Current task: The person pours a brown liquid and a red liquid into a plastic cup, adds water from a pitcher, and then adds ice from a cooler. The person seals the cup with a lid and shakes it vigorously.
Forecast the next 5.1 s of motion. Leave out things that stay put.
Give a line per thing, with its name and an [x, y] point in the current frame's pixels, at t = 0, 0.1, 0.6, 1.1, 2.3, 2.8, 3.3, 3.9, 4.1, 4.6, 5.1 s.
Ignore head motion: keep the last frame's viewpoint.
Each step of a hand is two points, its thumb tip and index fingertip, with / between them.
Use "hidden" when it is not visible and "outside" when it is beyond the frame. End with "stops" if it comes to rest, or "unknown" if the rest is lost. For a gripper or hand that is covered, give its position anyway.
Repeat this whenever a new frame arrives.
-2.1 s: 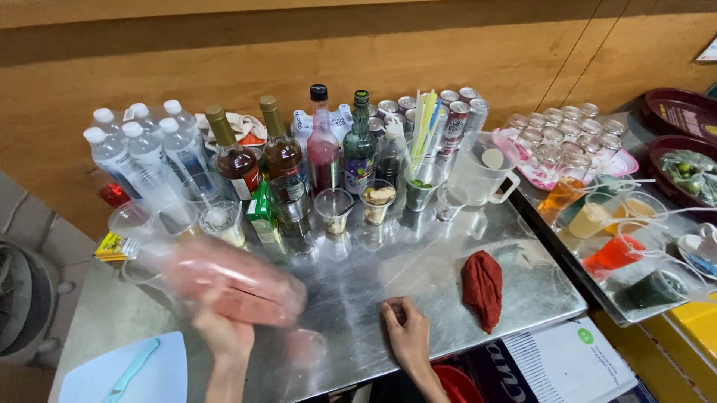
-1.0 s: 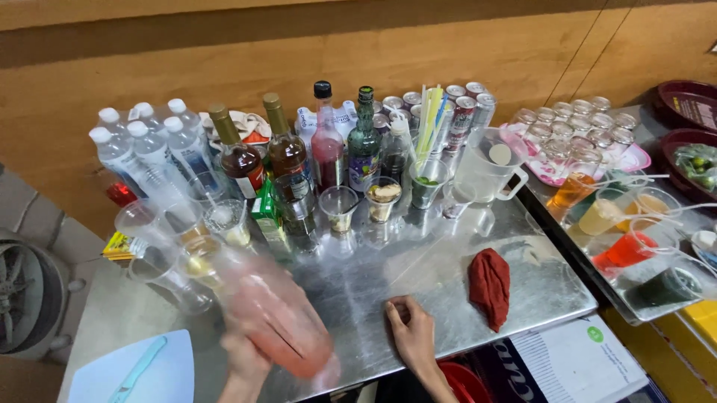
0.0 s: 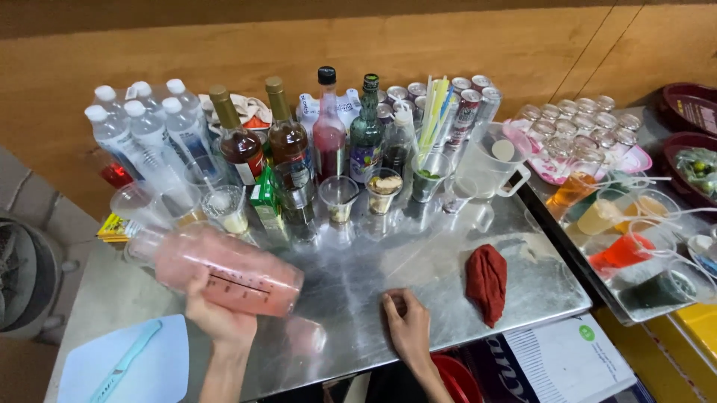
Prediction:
clear plastic cocktail shaker with pink drink: [222, 270] [251, 281] [264, 296] [251, 292] [243, 290] [261, 299] [246, 297] [218, 285] [272, 307] [256, 297] [239, 283]
left hand: [203, 271]/[211, 249] [225, 286]/[227, 270] [274, 311]/[248, 269] [206, 288]/[200, 268] [262, 301]/[240, 270] [281, 317]/[247, 265] [253, 305]/[238, 282] [223, 284]/[205, 276] [299, 323]/[251, 272] [278, 311]/[236, 278] [232, 292]/[218, 278]

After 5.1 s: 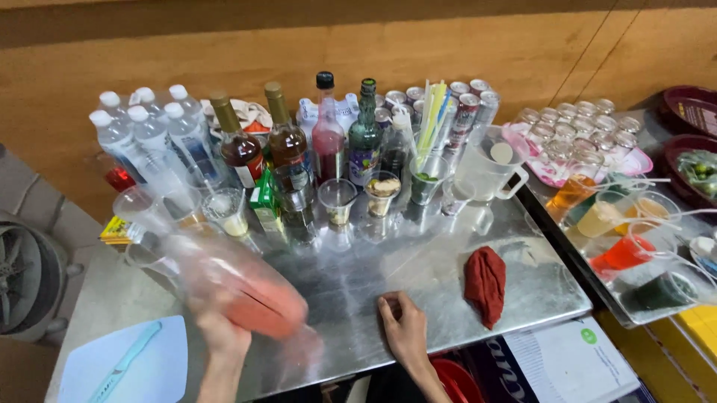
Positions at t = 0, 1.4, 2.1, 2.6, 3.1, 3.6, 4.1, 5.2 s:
clear plastic cocktail shaker with pink drink: [237, 284] [232, 295] [287, 307] [266, 302] [223, 304] [217, 296] [218, 296] [232, 293]
left hand: [230, 293]/[217, 279] [206, 291]/[224, 251] [300, 322]/[275, 277] [256, 303]/[241, 284] [225, 310]/[220, 282] [204, 299]/[189, 281] [211, 303]/[190, 281] [233, 294]/[210, 281]

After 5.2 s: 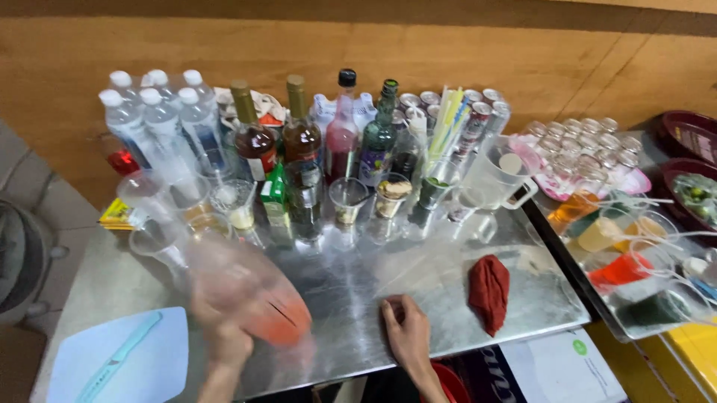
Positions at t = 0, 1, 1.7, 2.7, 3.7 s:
clear plastic cocktail shaker with pink drink: [247, 289] [222, 277] [230, 293] [211, 268] [263, 294]
left hand: [248, 289]/[224, 275] [222, 276]/[192, 263] [243, 299]/[209, 272] [203, 265]/[174, 244] [266, 307]/[233, 277]

